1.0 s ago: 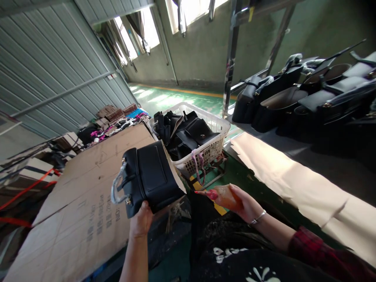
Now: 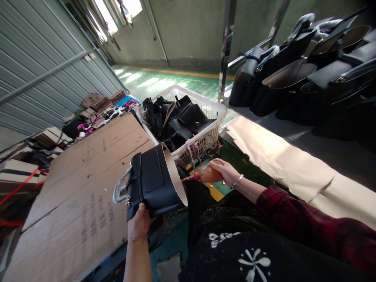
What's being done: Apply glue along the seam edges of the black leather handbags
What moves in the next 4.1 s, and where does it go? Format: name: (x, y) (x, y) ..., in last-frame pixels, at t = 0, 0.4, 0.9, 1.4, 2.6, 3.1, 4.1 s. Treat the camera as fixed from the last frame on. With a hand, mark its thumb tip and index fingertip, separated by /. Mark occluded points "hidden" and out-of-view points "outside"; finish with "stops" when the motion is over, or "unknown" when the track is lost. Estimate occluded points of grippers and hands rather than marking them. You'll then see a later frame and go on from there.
glue squeeze bottle with red nozzle: (207, 174) (207, 177) (215, 184) (209, 179) (214, 189) (216, 189) (200, 198)
left hand: (143, 199)/(143, 191) (142, 199)/(141, 190) (143, 199)/(142, 193) (142, 199)/(142, 192) (144, 199)/(142, 190) (145, 199)/(142, 192) (150, 197)/(155, 198)
right hand: (209, 162)/(211, 164) (208, 165)/(211, 168) (214, 172)/(215, 174) (209, 168)/(211, 169) (211, 177)/(213, 178) (214, 177)/(215, 177) (198, 189)/(197, 178)

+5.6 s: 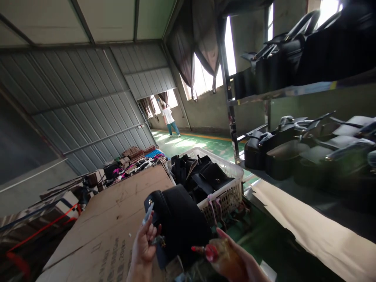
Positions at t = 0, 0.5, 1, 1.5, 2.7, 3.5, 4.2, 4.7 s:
black leather handbag: (178, 223) (175, 232) (175, 230) (174, 230) (170, 231) (169, 233) (168, 237) (162, 248)
glue squeeze bottle with red nozzle: hidden (255, 246) (248, 236) (230, 221) (228, 221) (230, 224) (232, 229) (238, 238)
left hand: (151, 218)/(152, 214) (155, 259)/(152, 262) (160, 248)/(151, 246) (162, 249)/(153, 248) (162, 249)/(152, 249) (159, 249)/(149, 251) (160, 252)/(150, 259) (156, 264)/(145, 269)

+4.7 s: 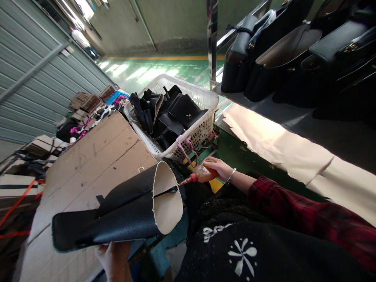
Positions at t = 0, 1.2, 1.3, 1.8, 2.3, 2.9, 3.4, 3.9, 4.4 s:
black leather handbag: (128, 210) (128, 218) (128, 218) (129, 218) (129, 218) (130, 218) (129, 217) (134, 179) (136, 170)
glue squeeze bottle with red nozzle: (203, 173) (204, 178) (206, 183) (201, 171) (201, 170) (207, 180) (208, 185) (211, 173) (217, 171)
left hand: (121, 229)/(111, 237) (124, 235)/(114, 244) (125, 234)/(114, 242) (125, 234)/(114, 239) (125, 233)/(116, 235) (125, 233)/(116, 234) (126, 236)/(117, 240) (96, 196)/(94, 200) (114, 198)/(110, 205)
right hand: (203, 163)/(204, 163) (202, 168)/(204, 169) (203, 172)/(205, 172) (201, 161)/(204, 162) (201, 161)/(204, 160) (205, 171)/(207, 169) (206, 174)/(208, 173) (212, 163)/(210, 164) (218, 161)/(212, 164)

